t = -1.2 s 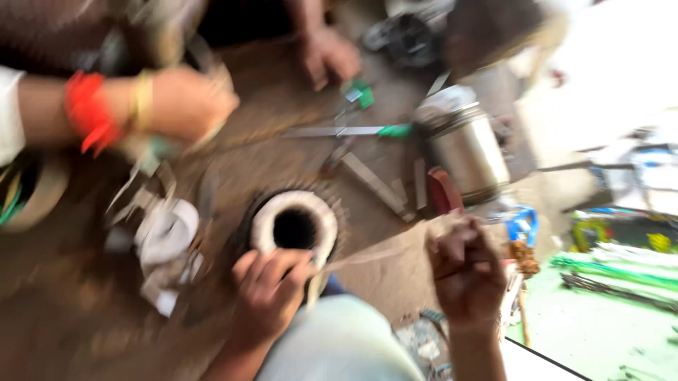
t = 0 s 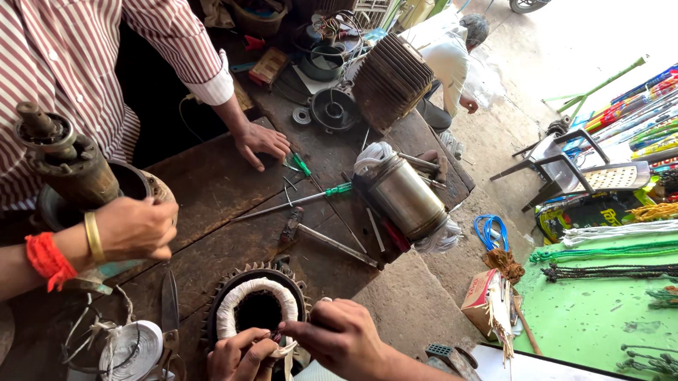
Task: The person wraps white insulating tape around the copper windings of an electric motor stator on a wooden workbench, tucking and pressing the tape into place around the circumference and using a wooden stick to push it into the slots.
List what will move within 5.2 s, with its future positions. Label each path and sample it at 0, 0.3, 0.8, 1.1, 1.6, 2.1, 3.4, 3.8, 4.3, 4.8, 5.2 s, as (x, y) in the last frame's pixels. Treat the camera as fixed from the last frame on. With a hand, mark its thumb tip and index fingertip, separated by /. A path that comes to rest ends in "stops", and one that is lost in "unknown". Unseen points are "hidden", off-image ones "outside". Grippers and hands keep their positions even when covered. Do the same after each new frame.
white insulating tape strip: (286, 350) (286, 345) (315, 321) (295, 336) (288, 335) (287, 340) stops
left hand: (278, 349)/(274, 345) (279, 347)/(275, 347) (284, 345)/(276, 345) (278, 354)/(277, 347) (285, 342)/(272, 358) (280, 342)/(272, 359) (282, 347)/(272, 363) stops
right hand: (294, 340)/(282, 327) (295, 332)/(283, 321) (303, 345)/(286, 339) (319, 308)/(299, 294) (299, 313)/(274, 299) (310, 320)/(267, 318) (285, 322)/(255, 313) (291, 316)/(260, 312) (287, 319)/(261, 311) (289, 321)/(257, 317) (285, 319)/(260, 317)

